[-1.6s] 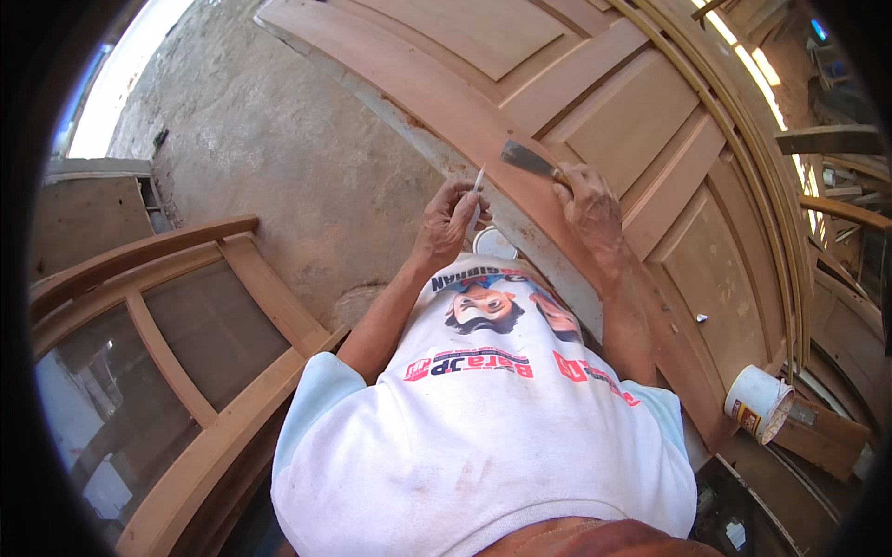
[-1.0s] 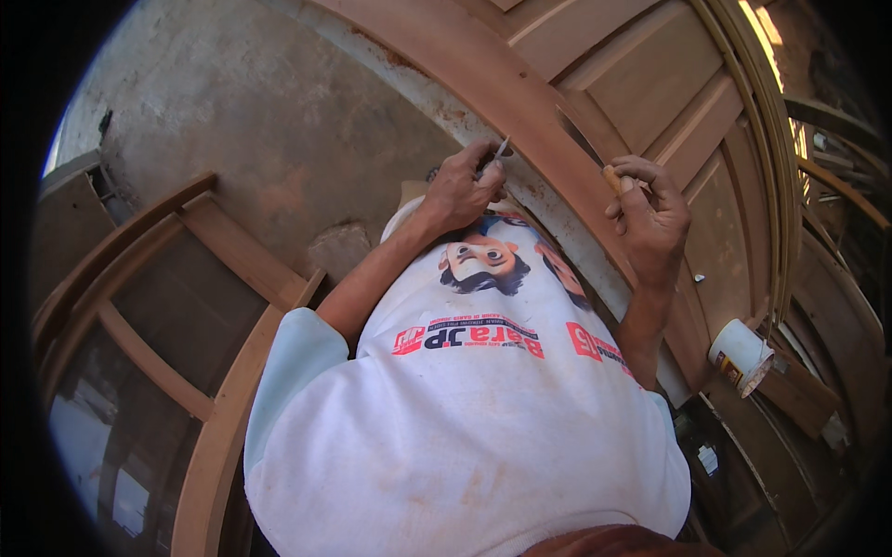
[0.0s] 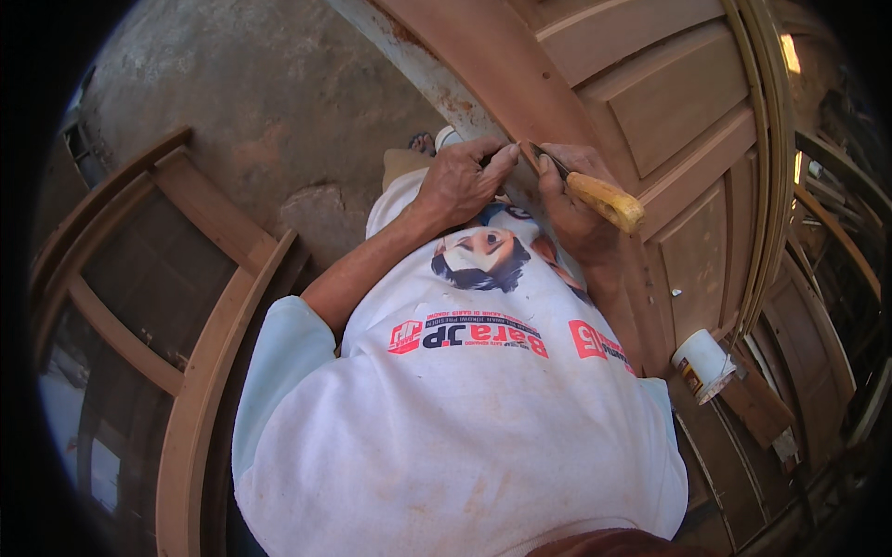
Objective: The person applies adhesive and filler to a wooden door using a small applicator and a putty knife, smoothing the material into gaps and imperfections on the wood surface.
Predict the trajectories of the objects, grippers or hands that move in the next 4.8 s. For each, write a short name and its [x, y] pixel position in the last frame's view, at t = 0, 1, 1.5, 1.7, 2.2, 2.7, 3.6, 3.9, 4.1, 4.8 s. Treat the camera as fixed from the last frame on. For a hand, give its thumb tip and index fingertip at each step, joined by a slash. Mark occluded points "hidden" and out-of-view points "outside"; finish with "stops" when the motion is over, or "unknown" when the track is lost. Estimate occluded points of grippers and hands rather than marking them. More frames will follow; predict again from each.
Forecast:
putty knife with yellow handle: [576, 182] [545, 192] [567, 152] [577, 112] [552, 83] stops
small white glue bottle with nozzle: [507, 155] [508, 158] [517, 167] [521, 171] [533, 184] [646, 258] [653, 251] stops
left hand: [514, 150]/[510, 162] [513, 150]/[502, 169] [506, 155]/[500, 167] [503, 169]/[501, 173] [532, 190]/[538, 177] [572, 74]/[566, 49] outside stops
right hand: [545, 163]/[547, 151] [525, 194]/[531, 156] [535, 153]/[539, 149] [543, 130]/[552, 133] [543, 222]/[544, 189] [639, 266]/[638, 250] [652, 257]/[651, 249] stops

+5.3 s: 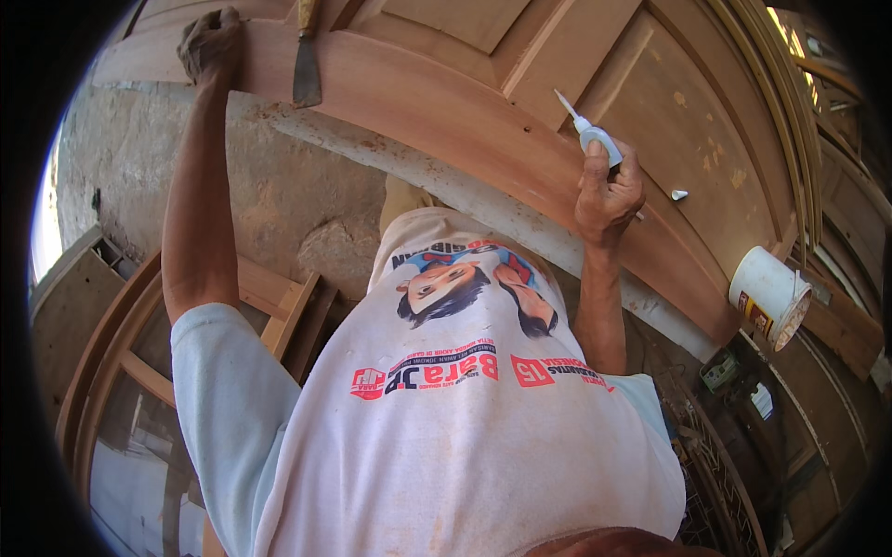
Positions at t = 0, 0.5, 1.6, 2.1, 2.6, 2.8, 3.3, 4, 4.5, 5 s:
small white glue bottle with nozzle: [596, 141] [599, 142] [602, 135] [605, 135] [605, 135] [604, 135] [616, 140] [551, 170] [318, 170] [288, 154]
left hand: [227, 10]/[215, 13] [227, 11]/[214, 14] [222, 8]/[218, 17] [224, 7]/[219, 16] [223, 7]/[219, 16] [223, 6]/[219, 15] [224, 8]/[216, 14] [534, 179]/[543, 141] [323, 176]/[326, 161] [288, 161]/[305, 148]
right hand: [592, 146]/[594, 142] [597, 148]/[595, 144] [598, 132]/[603, 135] [600, 134]/[604, 134] [601, 135]/[603, 135] [601, 133]/[602, 133] [629, 144]/[615, 138] [576, 163]/[542, 154] [339, 90]/[376, 60] [313, 74]/[341, 57]

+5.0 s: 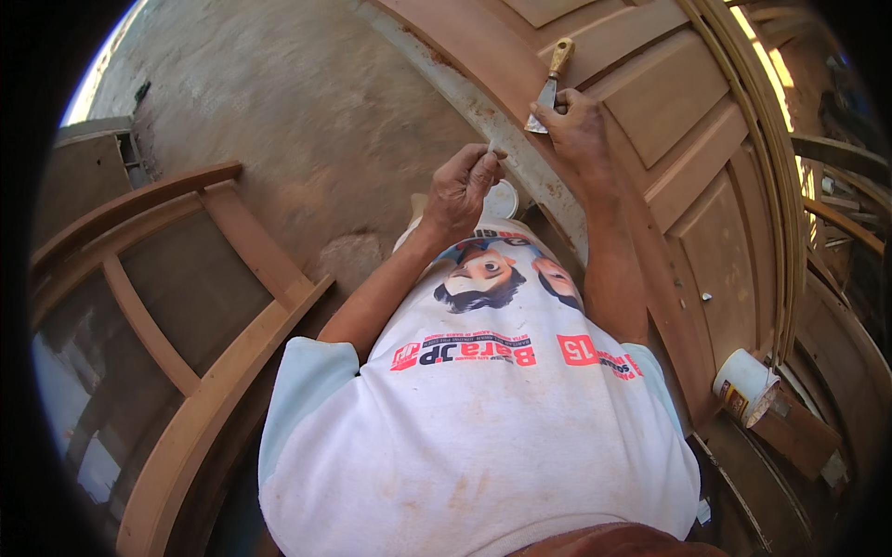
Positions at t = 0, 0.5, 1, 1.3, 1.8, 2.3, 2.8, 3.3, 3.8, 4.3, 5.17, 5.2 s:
putty knife with yellow handle: [551, 84] [592, 120] [568, 126] [570, 128] [572, 129] [558, 122] [570, 89] stops
small white glue bottle with nozzle: [489, 156] [511, 142] [515, 146] [514, 148] [513, 148] [513, 149] [515, 153] [626, 225] [673, 257] [675, 246] stops
left hand: [493, 161]/[501, 160] [517, 138]/[522, 140] [518, 141]/[522, 144] [518, 143]/[522, 145] [516, 144]/[522, 147] [516, 145]/[521, 147] [512, 157]/[524, 151] [603, 169]/[612, 145] [493, 11]/[483, 4] [488, 10]/[474, 4] unknown
right hand: [529, 107]/[547, 108] [552, 125]/[560, 124] [541, 132]/[545, 128] [544, 135]/[546, 128] [542, 136]/[547, 131] [537, 129]/[539, 126] [552, 152]/[564, 151] [622, 238]/[622, 221] [674, 260]/[670, 253] [676, 247]/[672, 241] stops

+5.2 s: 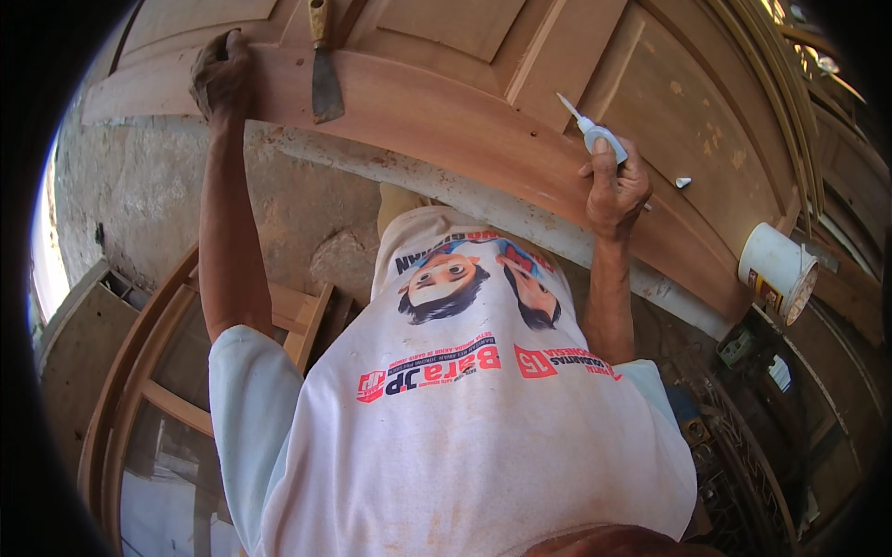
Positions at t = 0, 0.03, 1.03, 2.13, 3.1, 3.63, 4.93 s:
small white glue bottle with nozzle: [599, 139] [599, 139] [576, 159] [585, 183] [461, 119] [421, 117] [557, 97]
right hand: [600, 141]/[594, 137] [600, 141]/[594, 136] [605, 171]/[571, 147] [583, 197]/[552, 168] [463, 125]/[444, 115] [424, 124]/[412, 114] [561, 100]/[541, 91]

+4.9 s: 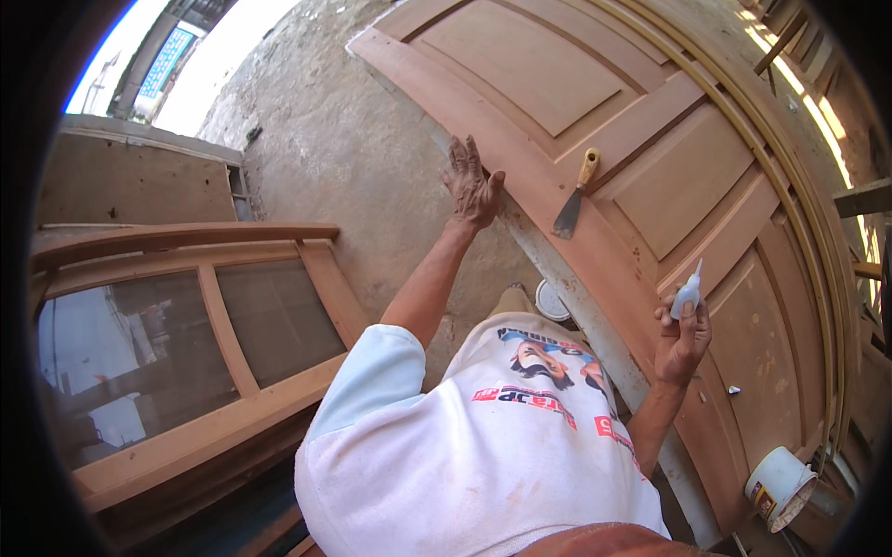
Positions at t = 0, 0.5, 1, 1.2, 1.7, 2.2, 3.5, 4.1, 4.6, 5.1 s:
small white glue bottle with nozzle: [687, 297] [713, 322] [693, 341] [693, 335] [696, 329] stops
left hand: [507, 171]/[465, 133] [493, 169]/[457, 139] stops
right hand: [689, 300]/[680, 289] [713, 328]/[711, 316] [693, 348]/[694, 338] [691, 340]/[692, 332] [696, 333]/[696, 326] stops

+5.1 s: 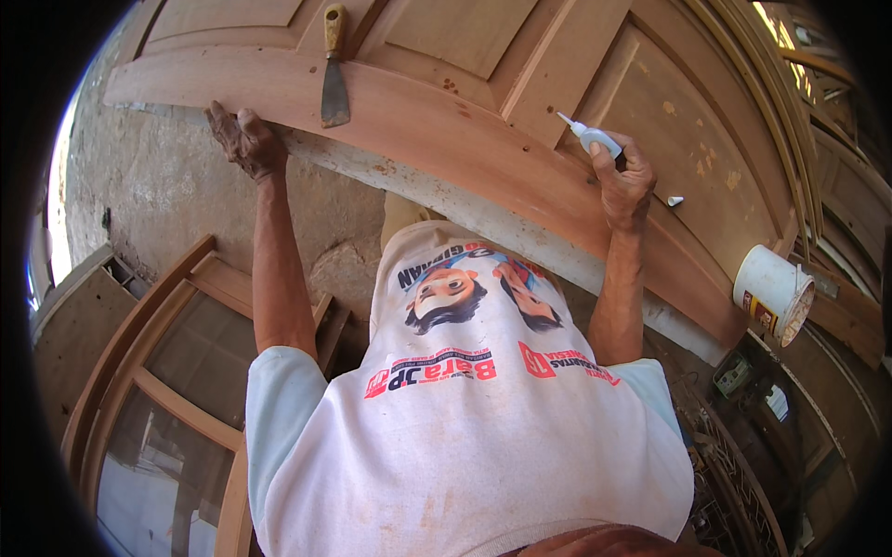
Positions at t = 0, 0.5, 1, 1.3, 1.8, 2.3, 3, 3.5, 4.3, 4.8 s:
small white glue bottle with nozzle: [596, 141] [596, 141] [592, 139] [588, 139] [588, 138] [599, 129] [610, 115] [653, 117] [644, 160] [622, 164]
left hand: [246, 111]/[215, 103] [246, 112]/[215, 103] [246, 111]/[215, 103] [245, 111]/[217, 102] [246, 111]/[218, 101] [250, 107]/[217, 102] [337, 87]/[312, 55] [354, 70]/[322, 39] [315, 68]/[298, 54] [312, 68]/[299, 53]
right hand: [595, 144]/[595, 135] [595, 146]/[595, 136] [590, 145]/[591, 134] [587, 143]/[589, 132] [586, 143]/[587, 134] [594, 139]/[599, 122] [600, 126]/[611, 120] [645, 123]/[654, 126] [633, 167]/[643, 154] [620, 177]/[634, 163]

